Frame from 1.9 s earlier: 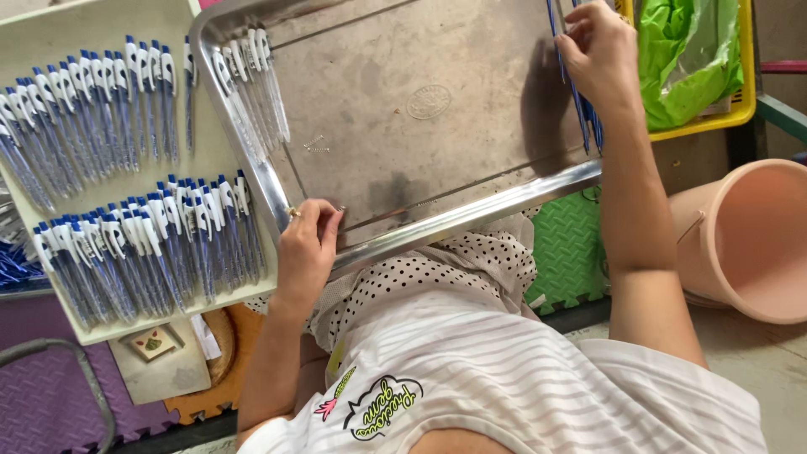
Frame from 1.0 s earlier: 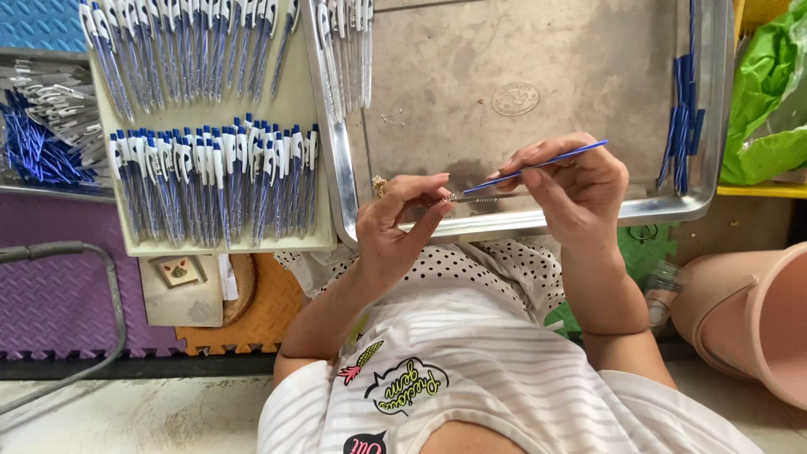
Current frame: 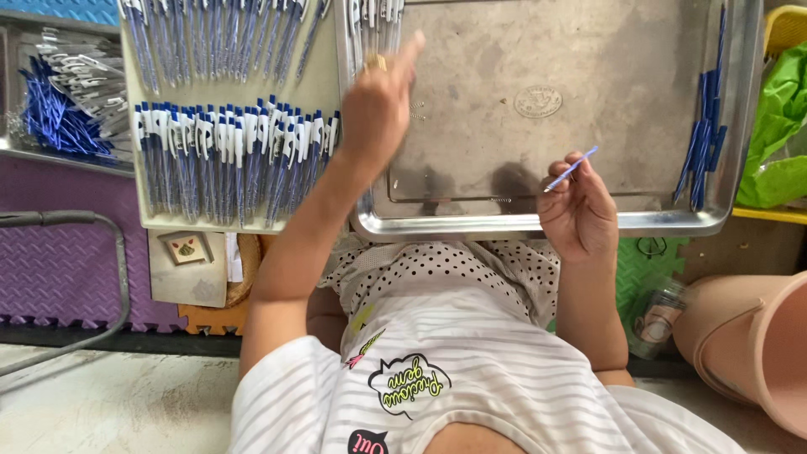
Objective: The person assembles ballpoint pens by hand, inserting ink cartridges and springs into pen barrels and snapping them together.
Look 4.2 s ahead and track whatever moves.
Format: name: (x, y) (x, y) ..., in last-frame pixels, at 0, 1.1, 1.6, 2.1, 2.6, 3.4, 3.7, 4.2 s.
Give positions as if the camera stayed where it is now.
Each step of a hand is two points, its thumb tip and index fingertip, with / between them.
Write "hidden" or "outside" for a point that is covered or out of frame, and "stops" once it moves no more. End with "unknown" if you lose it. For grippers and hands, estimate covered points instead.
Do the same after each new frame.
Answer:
thin blue ink cartridge: (571, 169) (590, 141) (573, 145) (530, 141) (489, 160) hidden hidden hidden
small metal spring: (551, 187) (528, 170) (512, 166) hidden hidden hidden hidden hidden
clear pen barrel with white clip: hidden (435, 201) (441, 195) (447, 181) (447, 188) (453, 204) (443, 196) (450, 199)
left hand: (414, 76)/(419, 57) (432, 213)/(436, 194) (433, 206)/(435, 189) (432, 197)/(437, 182) (438, 204)/(439, 187) (451, 216)/(460, 190) (439, 212)/(441, 183) (449, 212)/(450, 190)
right hand: (581, 169)/(570, 161) (606, 140)/(591, 133) (582, 145)/(569, 141) (540, 137)/(534, 134) (500, 154)/(543, 103) (491, 181)/(495, 151) (672, 146)/(676, 134) (728, 186)/(724, 177)

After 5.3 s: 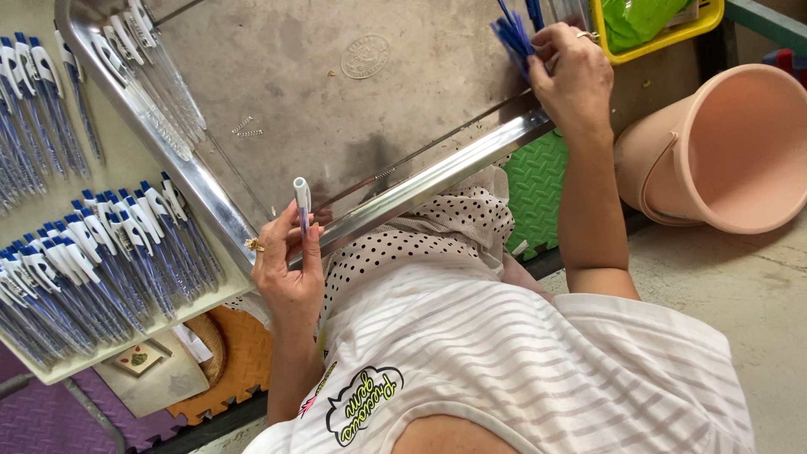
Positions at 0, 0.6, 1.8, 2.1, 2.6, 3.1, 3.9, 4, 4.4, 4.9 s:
clear pen barrel with white clip: (304, 217) (315, 216) (327, 242) (328, 240) (343, 230) (355, 236) (344, 226) (344, 228) (336, 222) (316, 225)
blue pen plunger: hidden (543, 10) (407, 199) (385, 194) (368, 197) (372, 176) (341, 173) (341, 175) (320, 163) (296, 168)
left hand: (314, 228)/(296, 205) (325, 231)/(310, 207) (329, 254)/(317, 230) (328, 254)/(315, 231) (331, 248)/(323, 223) (337, 267)/(346, 223) (330, 271)/(366, 227) (328, 270)/(369, 224) (315, 269)/(361, 216) (299, 274)/(342, 214)
right hand: (536, 57)/(538, 40) (537, 39)/(533, 12) (426, 216)/(394, 180) (404, 174)/(394, 167) (393, 180)/(361, 179) (372, 154)/(372, 147) (344, 162)/(336, 158) (343, 163)/(336, 158) (321, 179)/(297, 151) (314, 203)/(274, 175)

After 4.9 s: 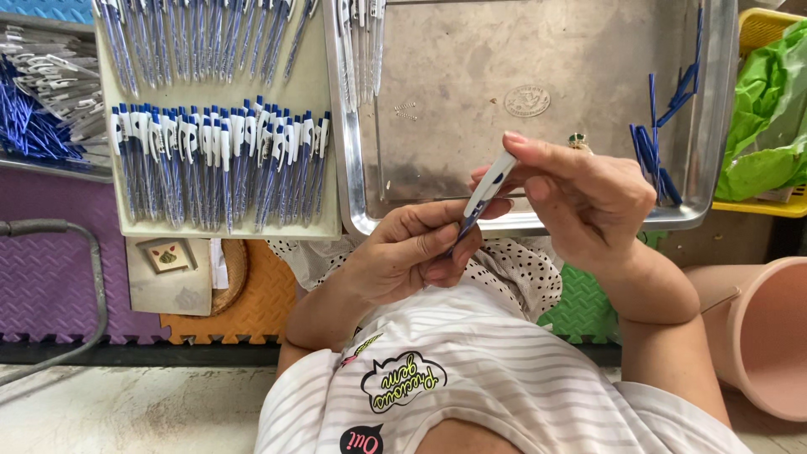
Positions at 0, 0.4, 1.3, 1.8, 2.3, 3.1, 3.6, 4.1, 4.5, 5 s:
clear pen barrel with white clip: (480, 202) (484, 202) (487, 202) (486, 197) (477, 191) (470, 182) (286, 22) hidden hidden hidden
blue pen plunger: (512, 149) (523, 143) (527, 143) (522, 139) (508, 139) (498, 135) hidden hidden hidden hidden
left hand: (453, 232)/(499, 204) (458, 231)/(500, 201) (462, 230)/(505, 201) (466, 221)/(499, 187) (455, 220)/(478, 181) (451, 209)/(471, 179) (279, 17)/(277, 8) unknown
right hand: (529, 179)/(512, 144) (550, 139)/(535, 123) (547, 137)/(532, 123) (506, 188)/(514, 126) (521, 149)/(444, 159) (456, 195)/(446, 139) (555, 176)/(546, 134) (611, 178)/(604, 145) (668, 179)/(663, 154) (644, 153)/(647, 151)

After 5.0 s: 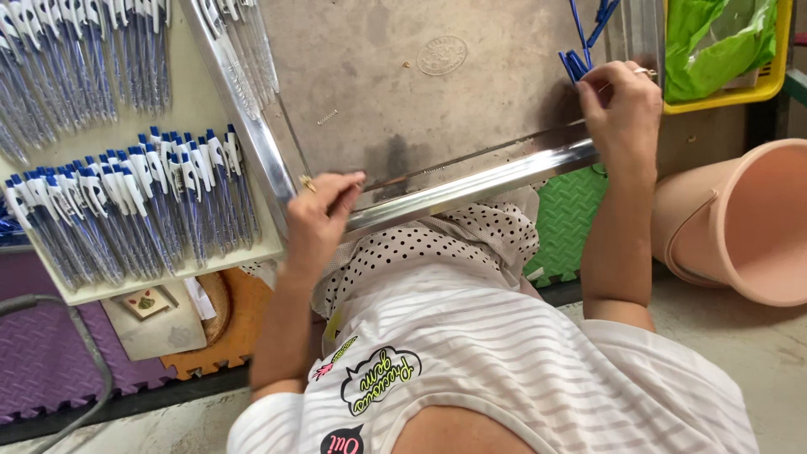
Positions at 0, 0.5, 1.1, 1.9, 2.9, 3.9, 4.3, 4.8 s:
thin blue ink cartridge: hidden (580, 121) (460, 178) (474, 151) (497, 126) (430, 163) hidden hidden
small metal spring: (361, 184) (394, 193) (405, 201) (449, 173) (437, 162) hidden hidden hidden
clear pen barrel with white clip: hidden hidden hidden hidden (391, 224) (394, 208) (390, 194) (374, 205)
left hand: (356, 185)/(360, 174) (388, 201)/(384, 189) (401, 207)/(392, 192) (287, 75)/(266, 67) (376, 244)/(388, 219) (375, 233)/(387, 212) (379, 221)/(382, 197) (375, 229)/(373, 208)
right hand: (584, 84)/(587, 81) (537, 126)/(538, 123) (440, 190)/(442, 181) (489, 140)/(480, 138) (529, 110)/(508, 105) (432, 152)/(431, 125) (405, 194)/(401, 146) (479, 126)/(491, 123)

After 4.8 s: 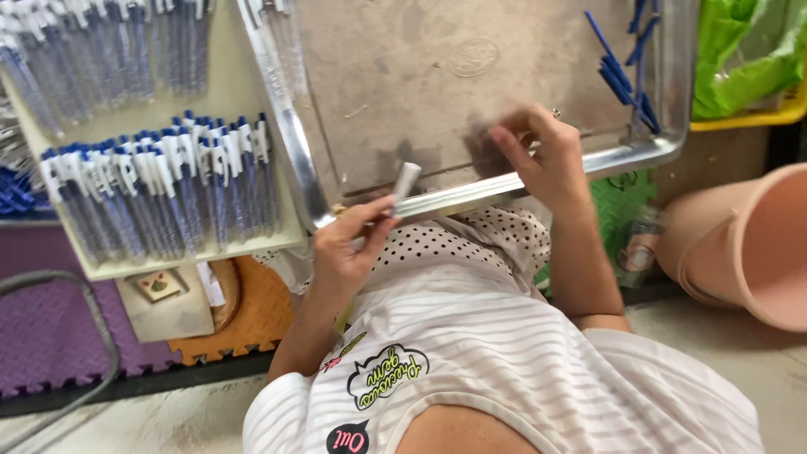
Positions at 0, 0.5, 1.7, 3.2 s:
clear pen barrel with white clip: (396, 198) (381, 199) (421, 234) (422, 222)
blue pen plunger: hidden (627, 94) (493, 172) (438, 171)
left hand: (395, 222)/(394, 200) (380, 219)/(376, 196) (411, 256)/(416, 231) (408, 255)/(416, 225)
right hand: (505, 126)/(517, 124) (612, 88)/(623, 83) (511, 150)/(502, 148) (439, 160)/(438, 160)

